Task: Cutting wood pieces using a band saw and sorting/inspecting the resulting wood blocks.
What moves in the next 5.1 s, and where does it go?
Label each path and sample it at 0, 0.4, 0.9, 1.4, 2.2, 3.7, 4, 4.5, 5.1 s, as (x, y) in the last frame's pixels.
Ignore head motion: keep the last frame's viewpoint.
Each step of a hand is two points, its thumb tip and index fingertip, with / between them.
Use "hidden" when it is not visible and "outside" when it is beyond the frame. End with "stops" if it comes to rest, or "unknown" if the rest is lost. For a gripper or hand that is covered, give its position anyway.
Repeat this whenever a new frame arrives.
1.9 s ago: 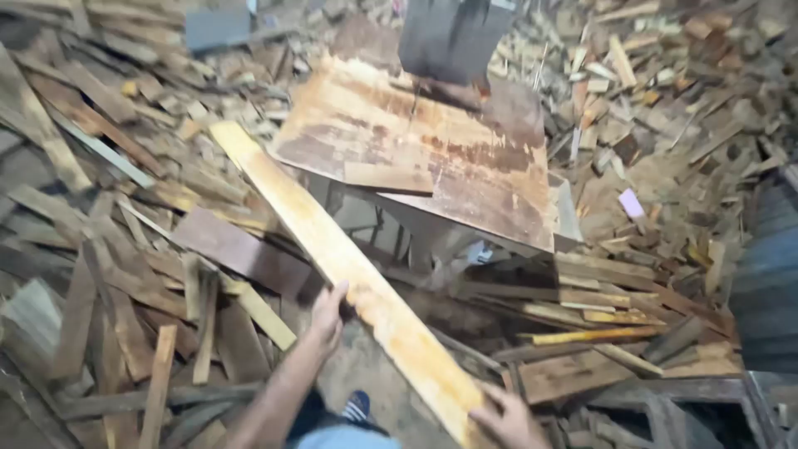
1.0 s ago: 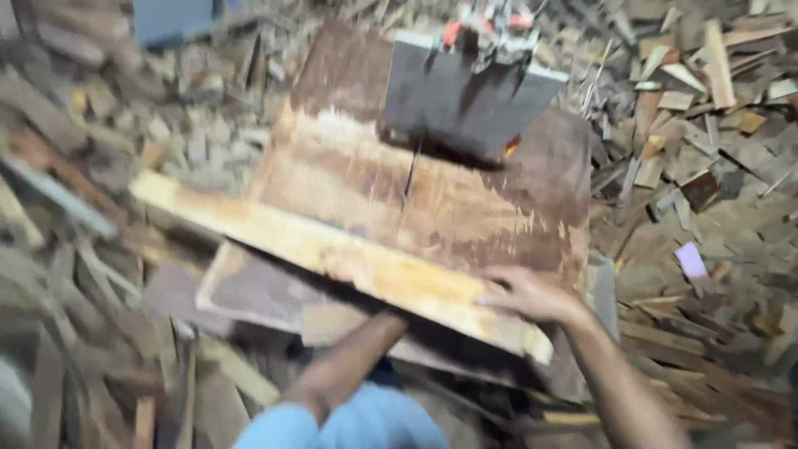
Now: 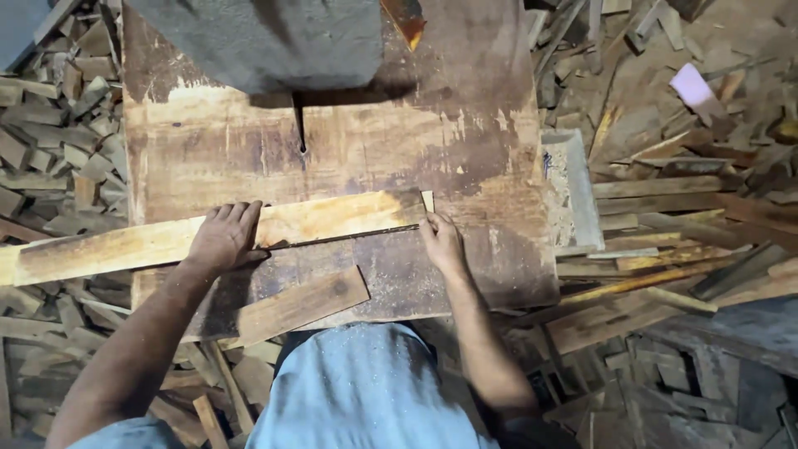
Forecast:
long pale wooden planks: (206, 237) (196, 239) (187, 239) (71, 243) (66, 196) (69, 154) (43, 184) (111, 260) (158, 282)
short brown wooden slat: (303, 306) (303, 306) (303, 306) (303, 306) (303, 306) (303, 306) (303, 306) (294, 305) (317, 249)
left hand: (265, 258)/(256, 200) (268, 251)/(261, 200) (274, 256)/(273, 201) (155, 261)/(91, 217) (49, 194)/(78, 182) (48, 152)/(75, 143) (40, 183)/(66, 169) (299, 348)/(291, 289) (315, 281)/(304, 223)
right hand: (424, 220)/(427, 212) (427, 228)/(431, 216) (370, 242)/(387, 191) (258, 248)/(247, 204) (233, 198)/(224, 158) (235, 155)/(222, 104) (236, 197)/(225, 145) (320, 253)/(309, 210) (385, 265)/(391, 251)

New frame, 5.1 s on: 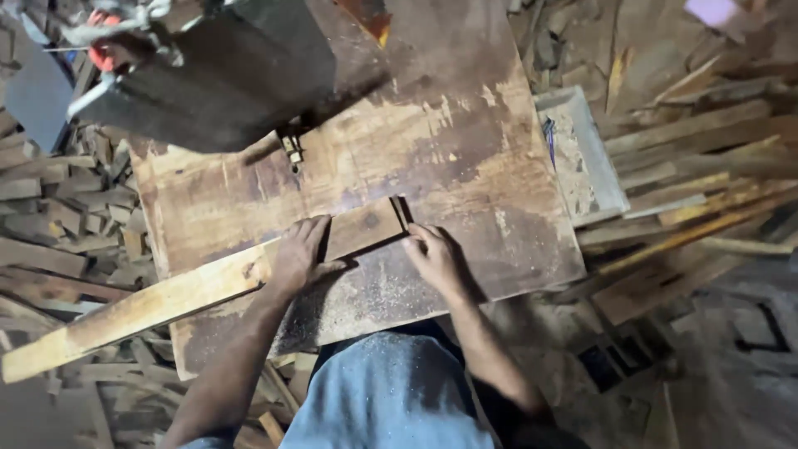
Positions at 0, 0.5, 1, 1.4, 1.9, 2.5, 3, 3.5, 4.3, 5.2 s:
long pale wooden planks: (206, 287) (219, 278) (224, 283) (233, 280) (240, 274) (208, 278) (197, 263) (189, 272) (212, 187) (214, 172)
short brown wooden slat: (345, 236) (343, 230) (349, 237) (350, 234) (351, 233) (363, 221) (357, 207) (360, 211) (376, 132) (380, 110)
left hand: (347, 266)/(326, 212) (348, 262)/(336, 204) (338, 235)/(339, 214) (356, 265)/(345, 206) (357, 263)/(341, 205) (369, 249)/(349, 198) (352, 204)/(335, 158) (275, 272)/(237, 225) (283, 197)/(258, 155) (283, 180)/(254, 134)
right hand: (410, 238)/(415, 224) (401, 247)/(413, 223) (410, 258)/(421, 228) (404, 254)/(420, 223) (409, 245)/(422, 223) (412, 211)/(421, 202) (363, 244)/(352, 177) (344, 245)/(332, 196) (356, 171)/(348, 117) (362, 152)/(354, 92)

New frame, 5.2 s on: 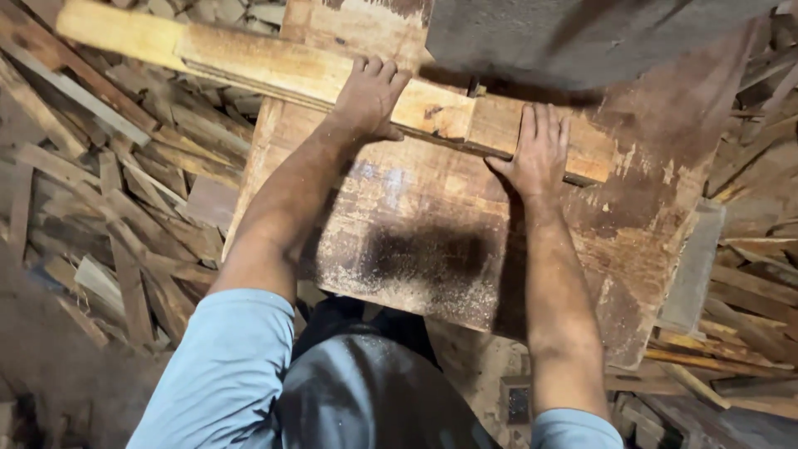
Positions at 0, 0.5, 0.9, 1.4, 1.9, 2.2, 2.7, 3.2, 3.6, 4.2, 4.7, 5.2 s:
long pale wooden planks: (327, 81) (325, 68) (318, 60) (254, 39) (197, 158) (260, 234) (340, 261) (329, 272) (335, 270) (346, 245) (341, 230) (337, 221)
short brown wooden slat: (540, 138) (544, 126) (542, 122) (540, 98) (619, 152) (590, 317) (557, 345) (440, 283) (437, 279) (464, 269) (466, 263) (465, 256)
stack of pale wood blocks: hidden hidden hidden (539, 112) (610, 162) (580, 321) (627, 390) (592, 361) stops
left hand: (400, 142)/(404, 73) (402, 128)/(405, 57) (401, 121)/(404, 49) (403, 102)/(403, 27) (342, 236)/(354, 166) (398, 289)/(409, 230) (463, 307)/(459, 236) (372, 292)/(390, 235) (374, 290)/(389, 234) (391, 267)/(411, 227) (337, 254)/(341, 191) (338, 252)/(340, 192)
right hand: (487, 161)/(530, 105) (492, 148)/(530, 90) (489, 141)/(528, 84) (491, 116)/(533, 63) (563, 154)/(624, 110) (541, 321)/(589, 286) (540, 369)/(579, 327) (420, 310)/(443, 260) (417, 305)/(437, 252) (428, 296)/(452, 242) (428, 278)/(460, 232) (430, 275)/(458, 230)

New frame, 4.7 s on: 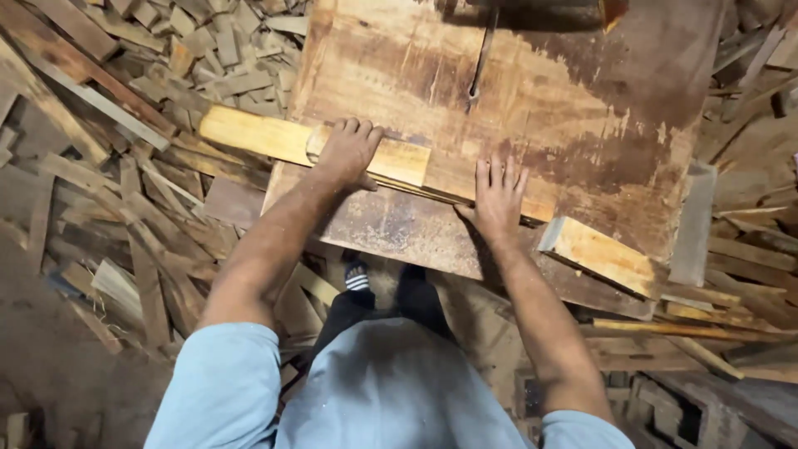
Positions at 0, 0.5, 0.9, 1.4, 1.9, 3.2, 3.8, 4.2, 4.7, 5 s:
long pale wooden planks: (374, 162) (372, 157) (400, 144) (415, 112) (421, 97) (424, 73) (425, 72) (358, 47) (347, 190) (408, 227)
short brown wooden slat: (490, 187) (489, 180) (520, 166) (540, 132) (545, 112) (556, 85) (556, 85) (567, 65) (612, 175) (608, 228)
stack of knotted wood blocks: hidden hidden hidden hidden hidden hidden hidden (562, 80) (604, 186) (599, 236)
left hand: (371, 186)/(374, 124) (372, 184)/(372, 126) (403, 172)/(404, 119) (421, 142)/(421, 90) (425, 121)/(427, 69) (433, 96)/(434, 41) (435, 91)/(432, 31) (432, 81)/(425, 23) (412, 229)/(418, 178) (468, 267)/(483, 223)
right hand: (454, 207)/(483, 156) (456, 204)/(481, 154) (485, 189)/(511, 140) (506, 160)/(534, 104) (510, 140)/(539, 82) (516, 117)/(548, 57) (520, 107)/(549, 49) (526, 86)/(564, 30) (571, 179)/(620, 144) (572, 235)/(616, 203)

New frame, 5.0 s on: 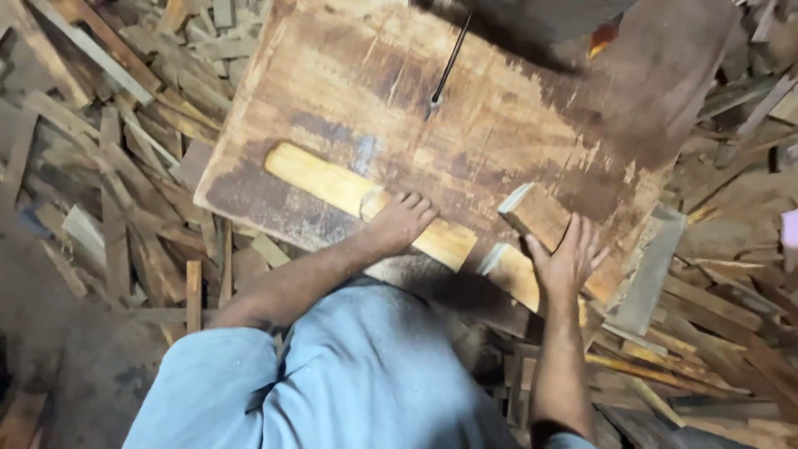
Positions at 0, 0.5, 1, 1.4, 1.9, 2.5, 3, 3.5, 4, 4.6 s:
long pale wooden planks: (368, 202) (368, 200) (364, 208) (365, 201) (369, 192) (400, 131) (398, 116) (396, 107) (393, 98) (277, 123)
short brown wooden slat: (564, 239) (505, 226) (413, 236) (420, 233) (424, 220) (434, 146) (437, 130) (441, 123) (443, 113) (426, 171)
left hand: (416, 252)/(437, 210) (318, 259)/(330, 220) (347, 239)/(350, 185) (344, 215)/(365, 170) (351, 213)/(368, 163) (364, 143)/(358, 92) (372, 134)/(366, 88) (373, 126)/(368, 79) (376, 120)/(371, 70) (299, 152)/(296, 107)
right hand: (527, 241)/(577, 216) (473, 251)/(508, 208) (383, 241)/(406, 200) (401, 217)/(406, 191) (395, 222)/(402, 179) (429, 171)/(441, 119) (440, 162)/(448, 108) (441, 153)/(451, 99) (442, 146)/(453, 92) (429, 188)/(440, 141)

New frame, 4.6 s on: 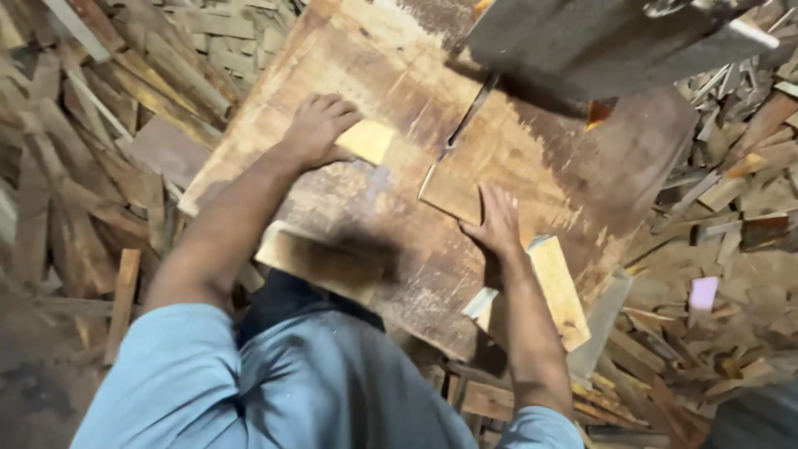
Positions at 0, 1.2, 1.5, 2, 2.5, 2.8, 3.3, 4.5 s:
long pale wooden planks: (349, 133) (261, 190) (257, 181) (257, 181) (257, 181) (257, 181) (257, 181) hidden
short brown wooden slat: (474, 206) (472, 302) stops
stack of rough wood offcuts: (320, 262) (336, 261) (376, 222) (447, 177) (467, 138) (457, 106) (305, 124) (237, 48)
flat yellow wood block: (470, 213) (463, 278) stops
small rough wood offcuts: hidden hidden hidden hidden hidden (505, 133) (436, 240) hidden
left hand: (350, 162)/(361, 117) (290, 212)/(288, 169) (341, 235)/(360, 188) (414, 183)/(437, 138) (436, 147)/(457, 100) (453, 124)/(471, 72) (313, 156)/(323, 110) (173, 234)/(76, 163)
right hand: (463, 219)/(484, 179) (364, 293)/(385, 255) (392, 253)/(417, 214) (457, 215)/(489, 175) (475, 177)/(506, 137) (491, 155)/(527, 120) (446, 267)/(444, 215) (216, 166)/(214, 134)

